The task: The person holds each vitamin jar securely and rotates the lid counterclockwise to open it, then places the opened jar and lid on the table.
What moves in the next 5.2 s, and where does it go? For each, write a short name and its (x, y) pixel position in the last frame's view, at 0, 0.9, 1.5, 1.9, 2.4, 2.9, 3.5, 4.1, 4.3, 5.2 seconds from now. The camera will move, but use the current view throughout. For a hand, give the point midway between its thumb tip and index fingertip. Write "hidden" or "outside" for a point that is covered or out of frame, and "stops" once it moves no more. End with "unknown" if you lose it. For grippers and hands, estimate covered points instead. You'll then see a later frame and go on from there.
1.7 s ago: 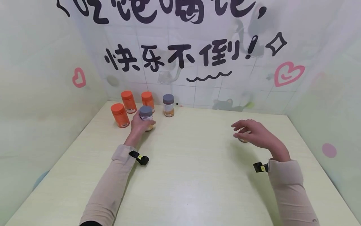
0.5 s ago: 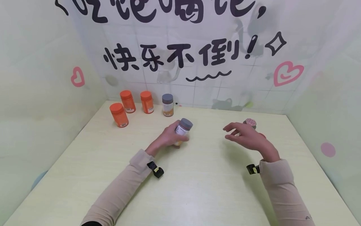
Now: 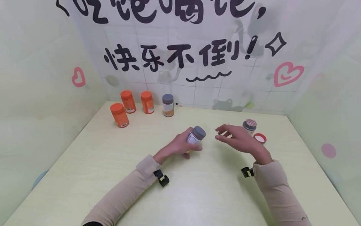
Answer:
gray vitamin jar with white and orange label: (193, 139) (205, 149) (203, 148) stops
gray lid with red inner rim: (199, 132) (212, 141) stops
left hand: (194, 141) (203, 151) (202, 150) stops
right hand: (211, 135) (203, 142) (204, 144) (204, 145) (204, 145) (204, 145) (202, 146) (202, 144) stops

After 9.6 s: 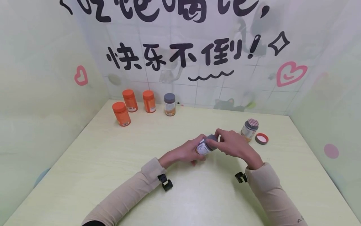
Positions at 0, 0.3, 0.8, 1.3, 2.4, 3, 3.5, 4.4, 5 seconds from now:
gray vitamin jar with white and orange label: (204, 148) (204, 148) (204, 147) (203, 147) (203, 147) (203, 147) (205, 140) (216, 128) (215, 128)
gray lid with red inner rim: (212, 141) (211, 141) (211, 140) (211, 141) (211, 140) (211, 141) (225, 129) (239, 120) (226, 133)
left hand: (202, 150) (202, 150) (202, 150) (202, 150) (202, 150) (202, 149) (205, 141) (215, 128) (205, 128)
right hand: (206, 142) (205, 141) (206, 142) (206, 142) (205, 142) (205, 142) (218, 130) (233, 120) (220, 132)

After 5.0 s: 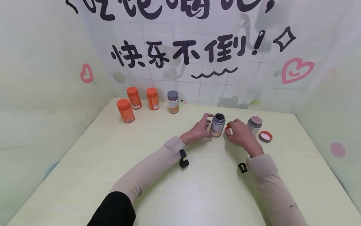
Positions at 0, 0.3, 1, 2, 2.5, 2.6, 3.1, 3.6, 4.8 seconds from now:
gray vitamin jar with patterned seal: (173, 104) (173, 104) (173, 104) (180, 116) (197, 132) (199, 136) (207, 147) (211, 149) (209, 150)
gray lid with red inner rim: (173, 95) (173, 95) (173, 95) (180, 104) (201, 122) (203, 125) (214, 137) (219, 142) (217, 142)
left hand: (207, 125) (186, 119) (165, 100) (178, 111) (196, 129) (198, 132) (206, 148) (210, 152) (210, 151)
right hand: (223, 130) (224, 133) (226, 135) (221, 140) (220, 136) (218, 136) (212, 131) (212, 144) (211, 145)

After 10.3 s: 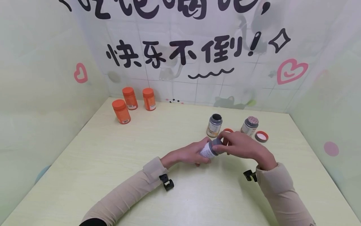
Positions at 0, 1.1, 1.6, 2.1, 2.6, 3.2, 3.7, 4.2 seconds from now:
gray vitamin jar with patterned seal: (208, 151) (208, 150) (201, 139) (178, 119) (175, 121) stops
gray lid with red inner rim: (217, 145) (216, 145) (220, 135) (220, 127) (196, 120) (191, 129) stops
left hand: (206, 154) (208, 152) (201, 141) (178, 117) (172, 118) stops
right hand: (210, 147) (207, 146) (211, 137) (213, 127) (190, 118) (185, 125) (185, 128) (184, 130)

